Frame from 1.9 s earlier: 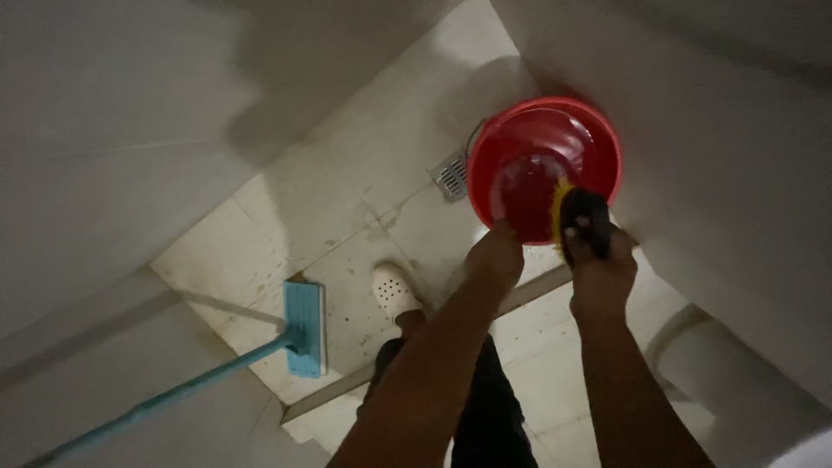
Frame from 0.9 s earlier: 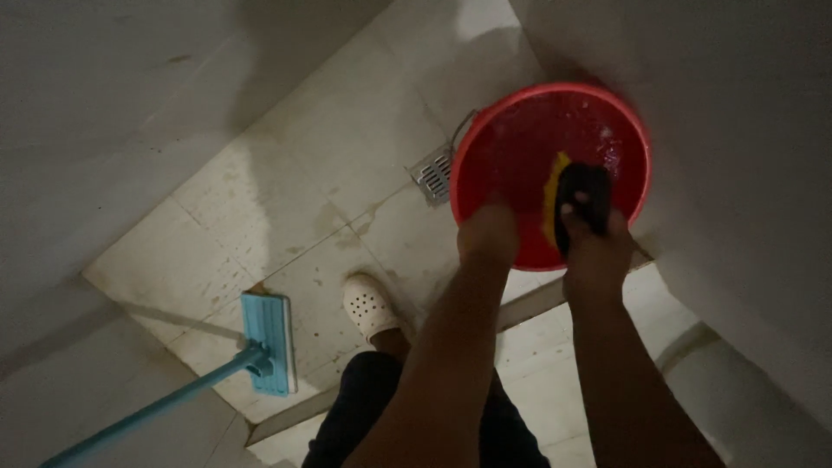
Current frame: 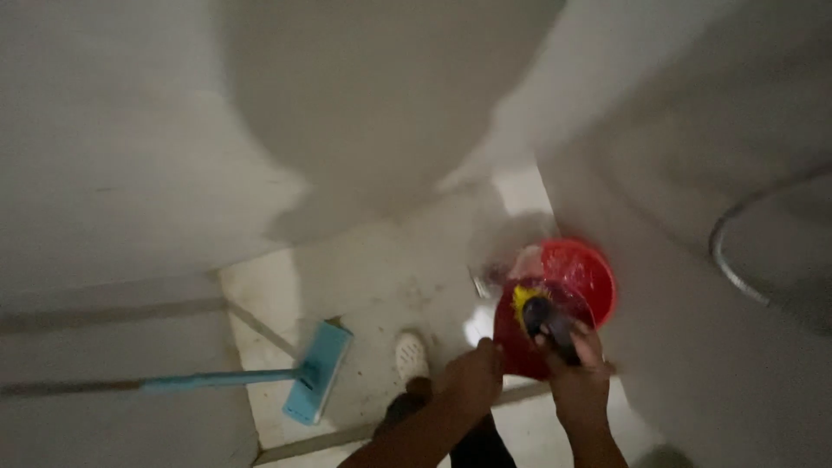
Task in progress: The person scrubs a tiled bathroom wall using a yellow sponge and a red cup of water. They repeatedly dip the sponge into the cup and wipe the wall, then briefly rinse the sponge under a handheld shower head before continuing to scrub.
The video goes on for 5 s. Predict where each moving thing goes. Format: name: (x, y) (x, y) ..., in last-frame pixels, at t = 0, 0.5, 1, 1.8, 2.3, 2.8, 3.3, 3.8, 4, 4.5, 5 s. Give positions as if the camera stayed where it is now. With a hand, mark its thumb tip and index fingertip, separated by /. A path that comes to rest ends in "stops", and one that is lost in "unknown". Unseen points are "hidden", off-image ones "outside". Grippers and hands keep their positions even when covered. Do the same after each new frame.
red plastic water dipper: (536, 331) (475, 354) (301, 347) outside outside outside outside hidden hidden hidden hidden
black scrub brush with yellow bristles: (546, 322) (442, 343) (238, 375) outside outside outside outside outside hidden hidden hidden
left hand: (502, 356)/(489, 364) (417, 400)/(409, 408) (248, 442)/(270, 387) outside outside outside outside unknown
right hand: (541, 343)/(548, 327) (444, 367)/(449, 336) (279, 386)/(244, 362) outside outside outside outside outside unknown

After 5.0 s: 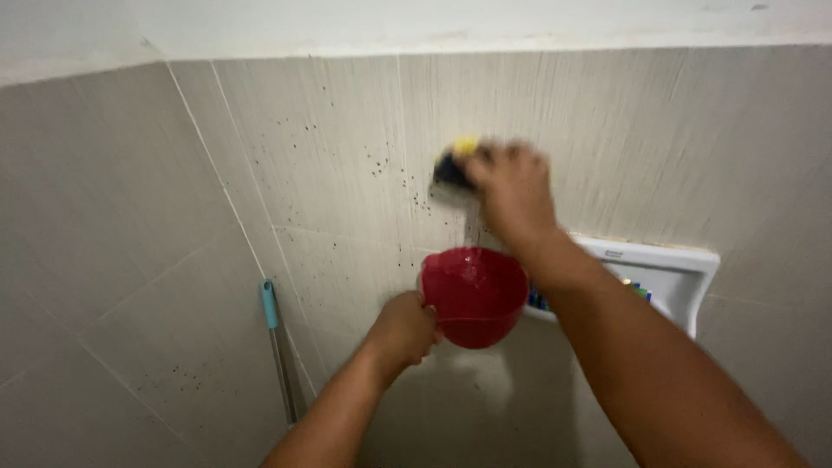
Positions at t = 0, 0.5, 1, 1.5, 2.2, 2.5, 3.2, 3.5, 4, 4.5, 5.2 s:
red plastic water dipper: (474, 296) (476, 297) (478, 307) (480, 315) (481, 313) (474, 306) (459, 320) (452, 319) (450, 317) (456, 320) (445, 313)
black scrub brush with yellow bristles: (468, 170) (466, 156) (459, 234) (457, 287) (466, 299) (472, 191) (456, 179) (457, 253) (474, 237) (485, 198) (453, 222)
left hand: (429, 309)/(443, 323) (428, 309)/(444, 321) (429, 314)/(439, 330) (439, 322)/(446, 334) (443, 323)/(446, 332) (427, 318)/(434, 331) (407, 327)/(414, 342) (404, 323)/(409, 337) (402, 326)/(406, 343) (407, 328)/(410, 343) (398, 325)/(408, 334)
right hand: (491, 185)/(457, 160) (489, 182)/(460, 149) (467, 256)/(449, 212) (471, 307)/(443, 281) (456, 320)/(472, 299) (479, 215)/(469, 176) (481, 199)/(453, 159) (470, 265)/(443, 236) (487, 256)/(463, 219) (505, 222)/(475, 180) (470, 232)/(445, 198)

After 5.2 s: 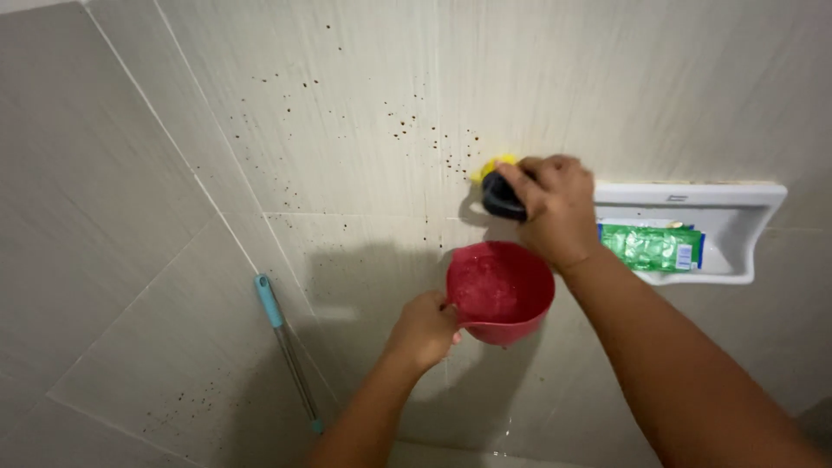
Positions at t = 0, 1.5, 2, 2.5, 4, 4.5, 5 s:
red plastic water dipper: (501, 291) (480, 286) (482, 289) (494, 289) (460, 270) (466, 275) (465, 278)
black scrub brush with yellow bristles: (507, 190) (445, 201) (451, 114) (525, 202) (438, 136) (437, 148) (436, 175)
left hand: (450, 308)/(460, 316) (441, 303)/(447, 316) (436, 311)/(442, 319) (448, 309)/(456, 323) (426, 299)/(427, 301) (424, 300)/(431, 310) (426, 305)/(432, 312)
right hand: (525, 199)/(500, 162) (469, 200)/(447, 180) (471, 131)/(461, 78) (547, 210)/(516, 188) (455, 153)/(435, 110) (464, 155)/(430, 129) (467, 183)/(426, 158)

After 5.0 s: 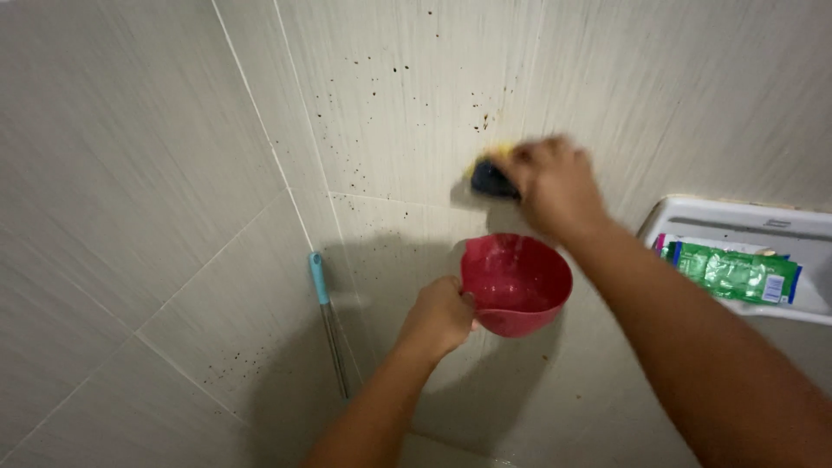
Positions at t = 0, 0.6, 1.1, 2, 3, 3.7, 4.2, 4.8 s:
red plastic water dipper: (516, 283) (525, 287) (529, 287) (504, 284) (493, 271) (502, 279) (519, 291) (562, 288)
black scrub brush with yellow bristles: (498, 174) (524, 121) (504, 206) (493, 207) (452, 164) (487, 217) (508, 265) (564, 162)
left hand: (472, 305)/(477, 314) (475, 302)/(475, 312) (480, 295)/(483, 309) (457, 293)/(455, 296) (445, 282)/(453, 293) (457, 289)/(461, 297) (477, 292)/(480, 302) (507, 295)/(513, 308)
right hand: (529, 186)/(490, 155) (548, 146)/(523, 101) (508, 236)/(506, 191) (489, 217)/(496, 214) (472, 144)/(458, 135) (496, 237)/(494, 201) (501, 274)/(508, 263) (588, 183)/(559, 142)

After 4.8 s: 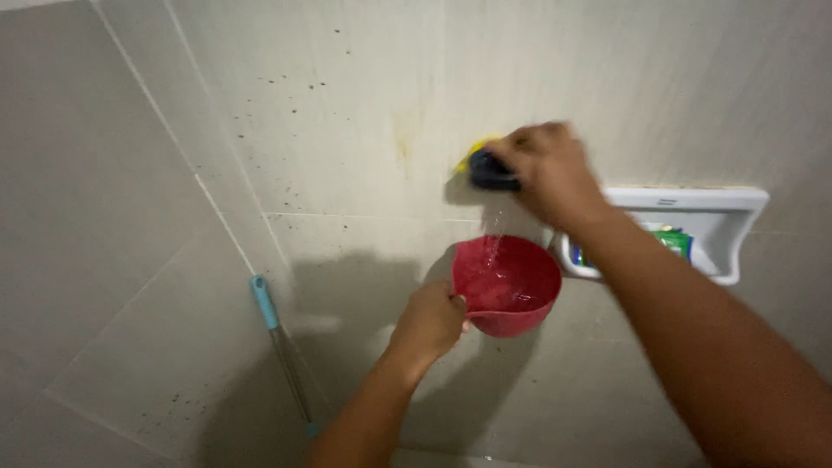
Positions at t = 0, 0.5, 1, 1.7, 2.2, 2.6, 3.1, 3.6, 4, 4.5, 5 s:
red plastic water dipper: (507, 285) (513, 278) (500, 306) (387, 386) outside (295, 466) (299, 425) (348, 379) (365, 340) (369, 341) (382, 344)
black scrub brush with yellow bristles: (494, 166) (588, 155) (460, 274) (364, 378) outside (272, 460) (291, 405) (333, 368) (352, 338) (369, 329) (384, 335)
left hand: (457, 299)/(465, 311) (467, 295)/(479, 299) (462, 324)/(454, 322) (372, 423)/(379, 458) outside outside (270, 466)/(284, 463) (321, 405)/(331, 423) (344, 367)/(354, 381) (345, 360)/(349, 376) (355, 359)/(358, 382)
right hand: (518, 184)/(487, 148) (598, 190)/(599, 135) (472, 298)/(458, 264) (381, 395)/(366, 359) outside/(296, 466) outside/(279, 433) (295, 429)/(309, 388) (329, 382)/(331, 362) (355, 357)/(360, 331) (363, 345)/(370, 330) (379, 347)/(398, 327)

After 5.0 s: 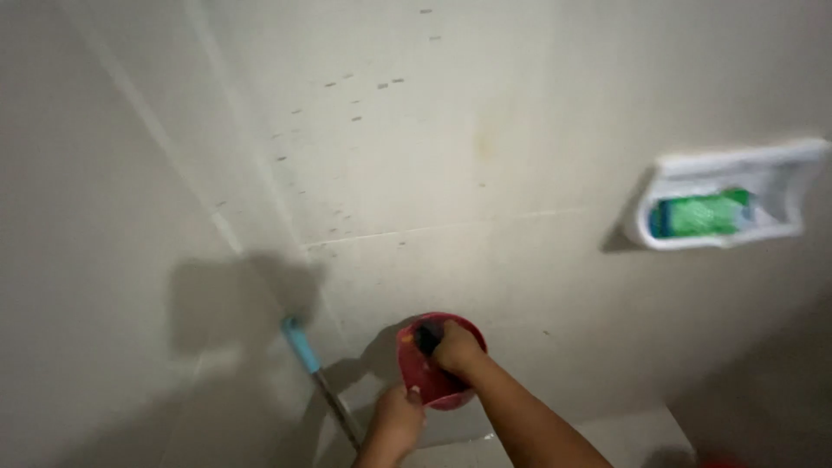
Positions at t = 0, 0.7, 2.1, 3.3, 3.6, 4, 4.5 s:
red plastic water dipper: (441, 361) (455, 345) (503, 271) (530, 264) (536, 267) (545, 266) (526, 257)
black scrub brush with yellow bristles: (430, 344) (439, 323) (464, 124) (534, 161) (534, 48) (516, 153) (505, 161)
left hand: (416, 384)/(423, 407) (433, 366)/(430, 371) (455, 290)/(456, 311) (481, 275)/(479, 281) (479, 269)/(488, 255) (488, 264)/(498, 257) (483, 256)/(478, 264)
right hand: (430, 360)/(442, 333) (436, 343)/(449, 320) (492, 144)/(467, 93) (523, 190)/(530, 171) (539, 95)/(544, 21) (544, 169)/(518, 121) (513, 188)/(515, 134)

